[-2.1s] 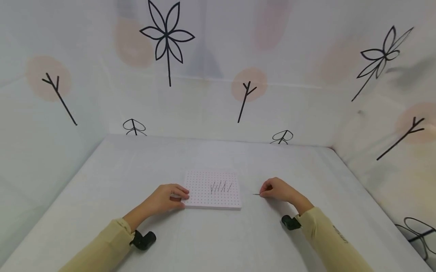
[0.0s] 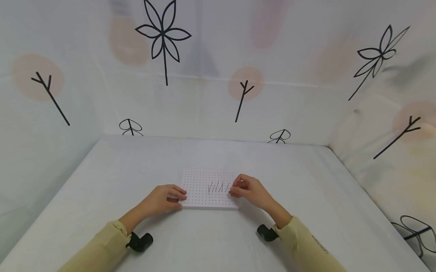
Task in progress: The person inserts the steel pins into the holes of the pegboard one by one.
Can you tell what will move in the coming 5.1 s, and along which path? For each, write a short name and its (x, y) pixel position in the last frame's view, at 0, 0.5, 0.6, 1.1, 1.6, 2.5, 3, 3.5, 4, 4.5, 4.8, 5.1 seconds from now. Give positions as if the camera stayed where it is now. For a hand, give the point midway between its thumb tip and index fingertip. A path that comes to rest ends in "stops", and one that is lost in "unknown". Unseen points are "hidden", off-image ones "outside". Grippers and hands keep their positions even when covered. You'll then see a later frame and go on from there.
thin steel pin: (230, 193) (220, 193) (219, 192) (216, 191) stops
right hand: (238, 191) (228, 193) (227, 192) (224, 191) (223, 190) (222, 193) (233, 195) (244, 195) (256, 193) (264, 193) stops

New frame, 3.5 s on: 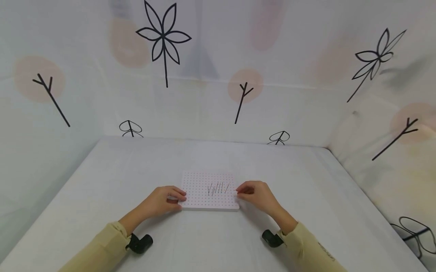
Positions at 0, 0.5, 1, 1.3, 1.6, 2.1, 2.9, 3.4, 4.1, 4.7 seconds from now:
thin steel pin: hidden hidden hidden (257, 195) (256, 196) (255, 198) (255, 186) (250, 189) (237, 192) (226, 194)
right hand: (243, 196) (256, 194) (264, 194) (265, 196) (263, 197) (263, 198) (262, 187) (257, 185) (246, 189) (236, 192)

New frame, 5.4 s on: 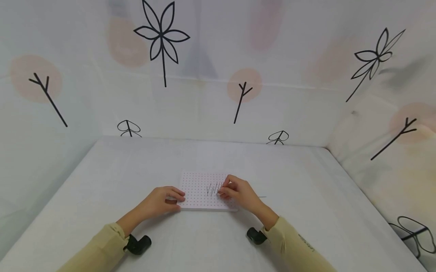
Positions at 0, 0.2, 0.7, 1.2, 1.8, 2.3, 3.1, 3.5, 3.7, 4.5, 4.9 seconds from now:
thin steel pin: (262, 196) (262, 196) (262, 196) (262, 196) (262, 196) (262, 196) (262, 196) (262, 196) (256, 197) (254, 193) (249, 190)
right hand: (228, 192) (226, 192) (223, 194) (226, 194) (238, 197) (248, 196) (261, 197) (264, 198) (263, 198) (262, 195) (255, 191)

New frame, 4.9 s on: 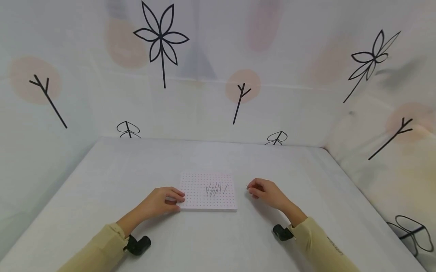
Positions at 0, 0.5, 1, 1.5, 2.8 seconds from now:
thin steel pin: (247, 189) (241, 192) (230, 195) (223, 194) hidden
right hand: (254, 191) (247, 191) (239, 193) (233, 194) unknown

